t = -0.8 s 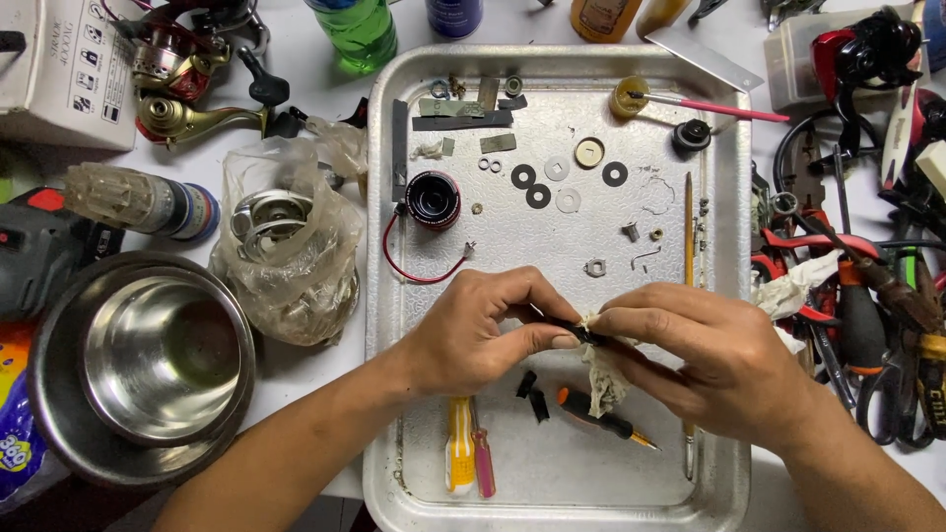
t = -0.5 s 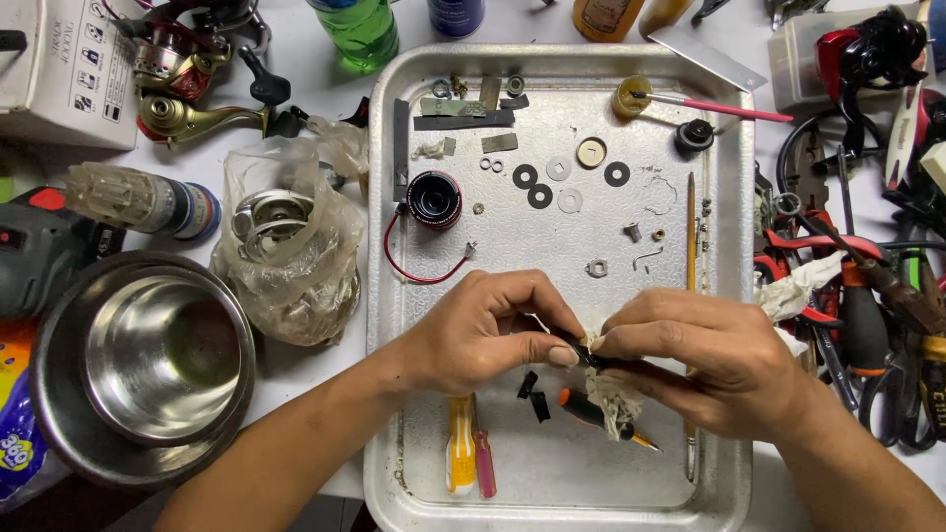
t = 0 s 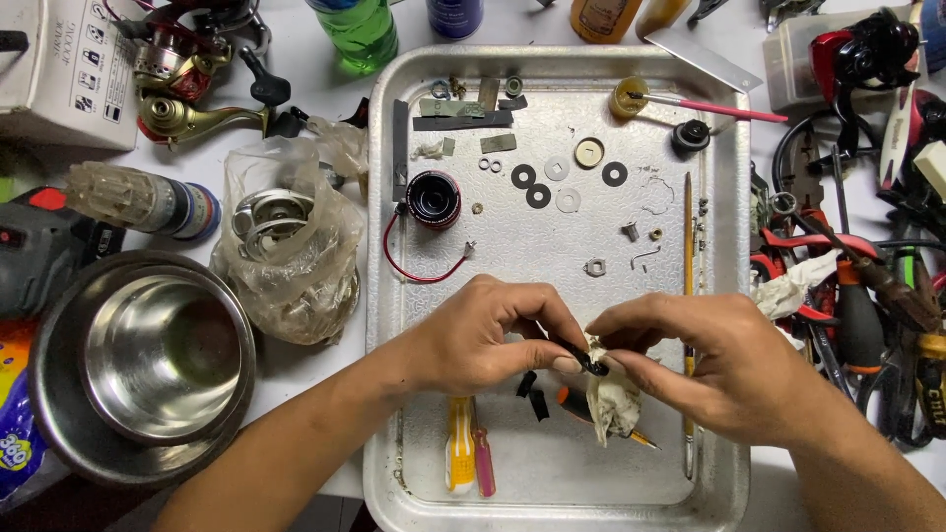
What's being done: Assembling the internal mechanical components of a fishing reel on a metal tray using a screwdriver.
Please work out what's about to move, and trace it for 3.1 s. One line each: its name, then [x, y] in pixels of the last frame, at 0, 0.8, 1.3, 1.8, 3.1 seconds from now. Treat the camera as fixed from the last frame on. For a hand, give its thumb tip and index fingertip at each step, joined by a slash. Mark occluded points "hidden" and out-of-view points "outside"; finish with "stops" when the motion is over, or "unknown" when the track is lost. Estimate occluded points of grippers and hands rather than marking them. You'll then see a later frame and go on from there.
small black reel part: [588, 361] [579, 365] [577, 364] [585, 353] [577, 377]
left hand: [571, 362]/[581, 346] [571, 371]/[577, 354] [568, 370]/[576, 355] [575, 360]/[578, 347] [569, 382]/[583, 359]
right hand: [610, 366]/[589, 336] [610, 389]/[588, 377] [597, 386]/[592, 373] [600, 355]/[600, 345] [612, 395]/[594, 384]

